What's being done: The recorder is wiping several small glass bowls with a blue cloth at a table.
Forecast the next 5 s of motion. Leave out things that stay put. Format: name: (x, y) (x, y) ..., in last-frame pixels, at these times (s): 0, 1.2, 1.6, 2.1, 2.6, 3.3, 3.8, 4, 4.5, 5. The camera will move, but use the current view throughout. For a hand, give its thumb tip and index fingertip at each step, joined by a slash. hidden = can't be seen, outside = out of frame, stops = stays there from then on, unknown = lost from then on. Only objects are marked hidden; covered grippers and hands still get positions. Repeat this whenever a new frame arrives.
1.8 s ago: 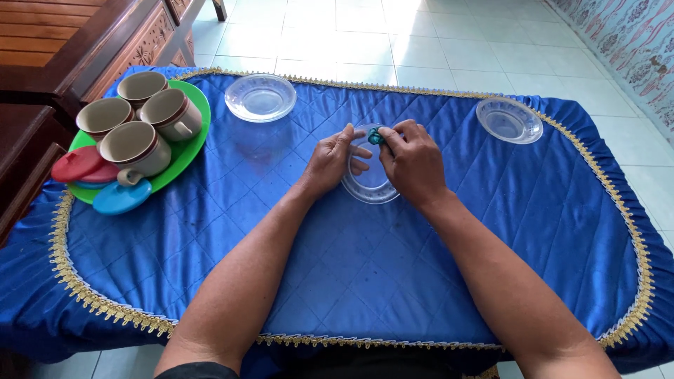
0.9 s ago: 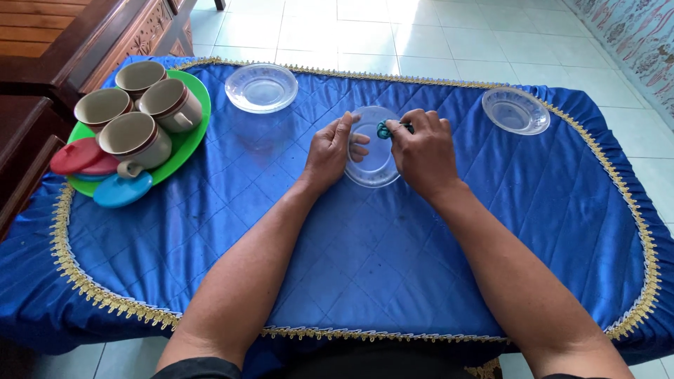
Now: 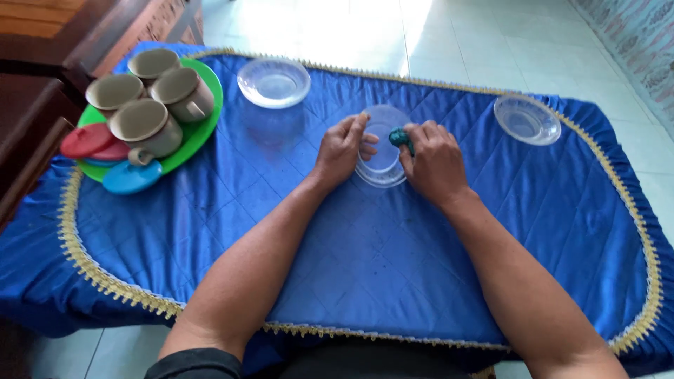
small clear glass bowl: (383, 146) (390, 149) (387, 150) (390, 151) (387, 151) (380, 134) (378, 134) (378, 133) (377, 135) (389, 151)
bunched teal-blue cloth: (400, 138) (373, 149) (379, 135) (370, 144) (394, 128) (375, 153) (401, 138) (407, 132) (394, 150) (408, 126)
left hand: (363, 117)/(372, 121) (364, 119)/(374, 124) (367, 122)/(380, 130) (364, 121)/(374, 124) (369, 123)/(380, 126) (353, 114)/(364, 116) (351, 111)/(363, 114) (349, 111)/(362, 114) (351, 111)/(362, 115) (368, 122)/(382, 128)
right hand: (402, 149)/(406, 132) (371, 164)/(372, 148) (386, 148)/(388, 137) (366, 164)/(367, 143) (398, 141)/(394, 124) (379, 168)/(376, 153) (396, 153)/(396, 139) (401, 149)/(402, 132) (399, 157)/(396, 149) (409, 138)/(414, 123)

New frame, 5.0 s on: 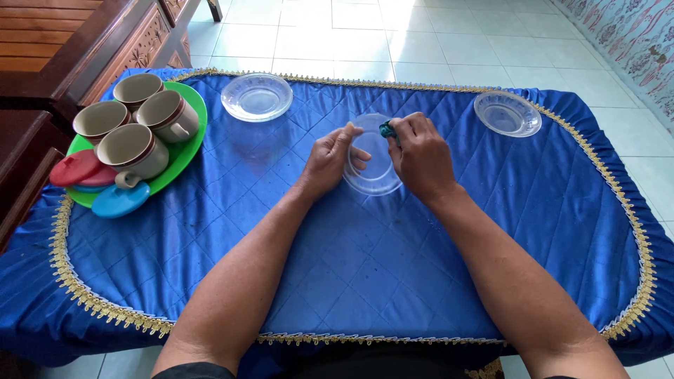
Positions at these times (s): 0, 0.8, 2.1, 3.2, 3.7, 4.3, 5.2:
small clear glass bowl: (373, 155) (373, 155) (372, 148) (374, 147) (372, 142) (370, 140) (362, 155)
bunched teal-blue cloth: (388, 130) (380, 132) (371, 132) (392, 121) (365, 137) (396, 128) (376, 129)
left hand: (349, 128)/(365, 133) (347, 126)/(366, 133) (344, 125)/(362, 127) (347, 127)/(364, 127) (344, 127)/(360, 127) (343, 124)/(353, 126) (342, 125)/(358, 133)
right hand: (390, 141)/(393, 126) (387, 143)/(385, 128) (376, 141)/(375, 117) (385, 124)/(399, 108) (363, 145)/(366, 127) (390, 130)/(399, 120) (374, 137)/(380, 124)

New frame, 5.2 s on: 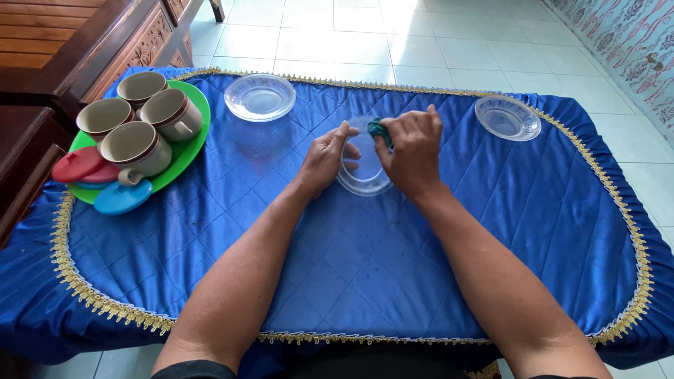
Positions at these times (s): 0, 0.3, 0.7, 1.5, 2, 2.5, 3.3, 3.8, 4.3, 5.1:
bunched teal-blue cloth: (379, 130) (364, 140) (376, 135) (371, 145) (381, 140) (370, 149) (374, 151) (377, 148) (367, 157) (370, 153)
left hand: (345, 125)/(360, 133) (340, 122)/(356, 127) (339, 122)/(354, 125) (343, 127)/(352, 136) (341, 125)/(353, 129) (340, 126)/(342, 128) (336, 125)/(346, 125) (336, 125)/(347, 126) (335, 125)/(346, 126) (338, 125)/(341, 126)
right hand: (376, 138)/(383, 125) (363, 150)/(365, 137) (376, 144)/(380, 130) (371, 153)/(373, 140) (379, 148)/(384, 134) (369, 158)/(372, 146) (372, 161)/(380, 147) (376, 155)/(380, 144) (363, 163)/(369, 157) (371, 163)/(373, 150)

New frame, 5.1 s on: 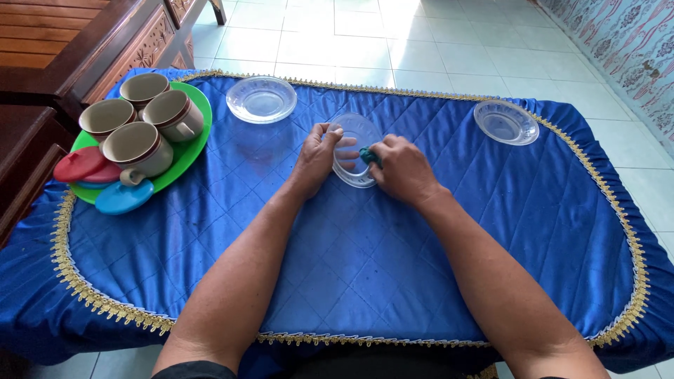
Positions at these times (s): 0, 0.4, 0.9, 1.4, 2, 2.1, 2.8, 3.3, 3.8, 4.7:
small clear glass bowl: (357, 151) (354, 153) (361, 156) (363, 160) (365, 160) (366, 159) (366, 153) (357, 150) (358, 152) (358, 164)
bunched teal-blue cloth: (370, 156) (364, 165) (378, 136) (358, 144) (366, 142) (356, 149) (377, 141) (369, 150) (363, 164) (374, 144)
left hand: (339, 127)/(342, 129) (330, 119)/(338, 131) (341, 126)/(358, 130) (342, 124)/(365, 137) (345, 124)/(369, 136) (341, 123)/(365, 144) (342, 125)/(360, 128) (335, 123)/(346, 129) (335, 125)/(343, 130) (339, 123)/(355, 143)
right hand: (371, 165)/(373, 153) (370, 172)/(362, 158) (378, 143)/(384, 130) (359, 151)/(362, 141) (364, 146)/(367, 132) (354, 155)/(355, 136) (376, 148)/(379, 133) (371, 157)/(371, 142) (361, 170)/(365, 159) (373, 152)/(375, 138)

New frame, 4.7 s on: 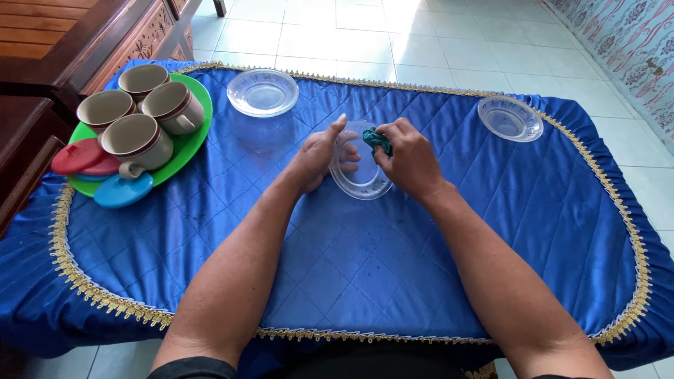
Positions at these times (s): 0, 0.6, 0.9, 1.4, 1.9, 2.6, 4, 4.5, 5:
small clear glass bowl: (361, 160) (362, 162) (365, 162) (362, 156) (362, 146) (362, 151) (357, 137) (364, 154) (366, 166)
bunched teal-blue cloth: (377, 140) (361, 139) (375, 135) (361, 143) (372, 143) (382, 137) (355, 165) (382, 137) (358, 145)
left hand: (342, 118)/(358, 138) (346, 124)/(362, 140) (348, 123)/(363, 139) (344, 119)/(361, 133) (337, 119)/(352, 124) (342, 124)/(344, 129) (331, 116)/(343, 117) (338, 118)/(357, 131) (348, 124)/(361, 147)
right hand: (377, 148)/(379, 133) (362, 148)/(364, 134) (373, 140)/(379, 128) (363, 151)/(365, 137) (370, 153)/(375, 140) (383, 146)/(387, 133) (354, 175)/(357, 162) (381, 147)/(387, 133) (357, 155)/(361, 139)

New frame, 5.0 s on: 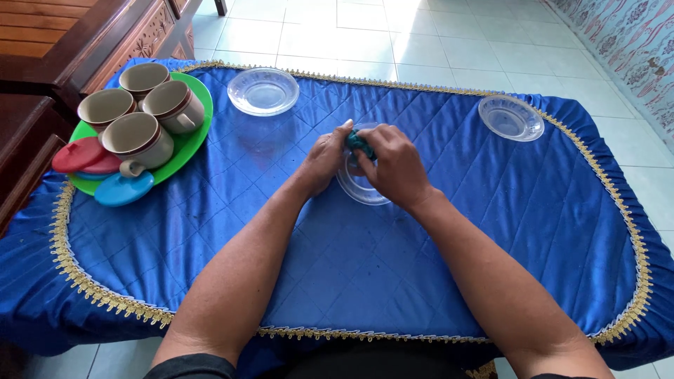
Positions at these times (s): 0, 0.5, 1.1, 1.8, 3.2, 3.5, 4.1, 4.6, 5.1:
small clear glass bowl: (366, 164) (365, 163) (365, 160) (365, 160) (362, 155) (363, 156) (365, 160) (358, 144) (359, 144)
bunched teal-blue cloth: (358, 143) (364, 140) (352, 156) (367, 139) (371, 137) (353, 148) (367, 139) (356, 165) (393, 134)
left hand: (348, 122)/(361, 145) (349, 122)/(365, 140) (347, 122)/(362, 136) (352, 126)/(364, 140) (340, 118)/(357, 131) (341, 120)/(358, 132) (349, 122)/(364, 136) (328, 112)/(344, 121) (329, 111)/(346, 121)
right hand: (357, 153)/(361, 137) (363, 148)/(365, 133) (349, 164)/(349, 145) (367, 146)/(370, 131) (372, 146)/(376, 131) (354, 158)/(355, 141) (366, 145)/(372, 132) (357, 175)/(354, 159) (393, 142)/(398, 129)

